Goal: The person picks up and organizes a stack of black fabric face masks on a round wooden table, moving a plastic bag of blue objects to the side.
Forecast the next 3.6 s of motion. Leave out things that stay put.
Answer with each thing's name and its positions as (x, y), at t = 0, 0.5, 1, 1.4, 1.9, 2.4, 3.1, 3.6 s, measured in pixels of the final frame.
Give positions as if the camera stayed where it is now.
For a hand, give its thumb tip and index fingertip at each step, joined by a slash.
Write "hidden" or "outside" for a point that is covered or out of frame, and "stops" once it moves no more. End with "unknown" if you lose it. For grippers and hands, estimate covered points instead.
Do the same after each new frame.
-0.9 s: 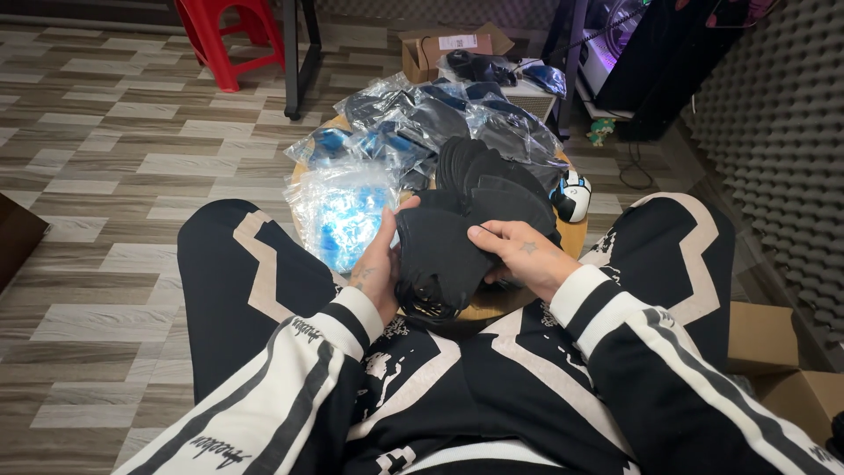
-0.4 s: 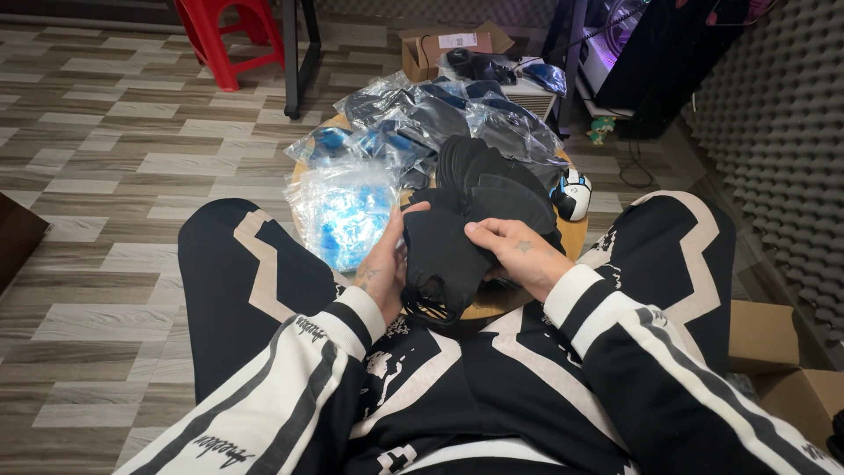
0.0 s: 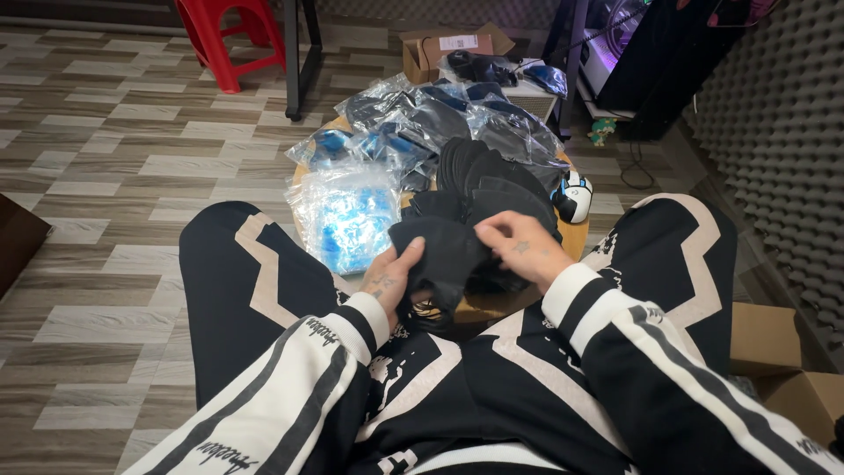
stack of black fabric masks: (438, 264) (431, 260) (429, 260) (419, 252) (425, 269) (435, 266) (439, 265) (449, 264)
single black fabric mask: (512, 203) (501, 217) (504, 217) (514, 206) (443, 254) (447, 256) (443, 258) hidden
left hand: (427, 234)/(420, 241) (415, 234)/(402, 243) (417, 234)/(403, 244) (405, 224)/(393, 236) (421, 230)/(415, 237) (402, 204)/(414, 233) (389, 205)/(425, 201) (433, 237)/(428, 231)
right hand: (479, 230)/(480, 230) (513, 229)/(530, 202) (528, 210)/(533, 198) (550, 180)/(548, 174) (464, 233)/(461, 226) (472, 232)/(476, 226) (466, 228)/(459, 242) (471, 221)/(479, 223)

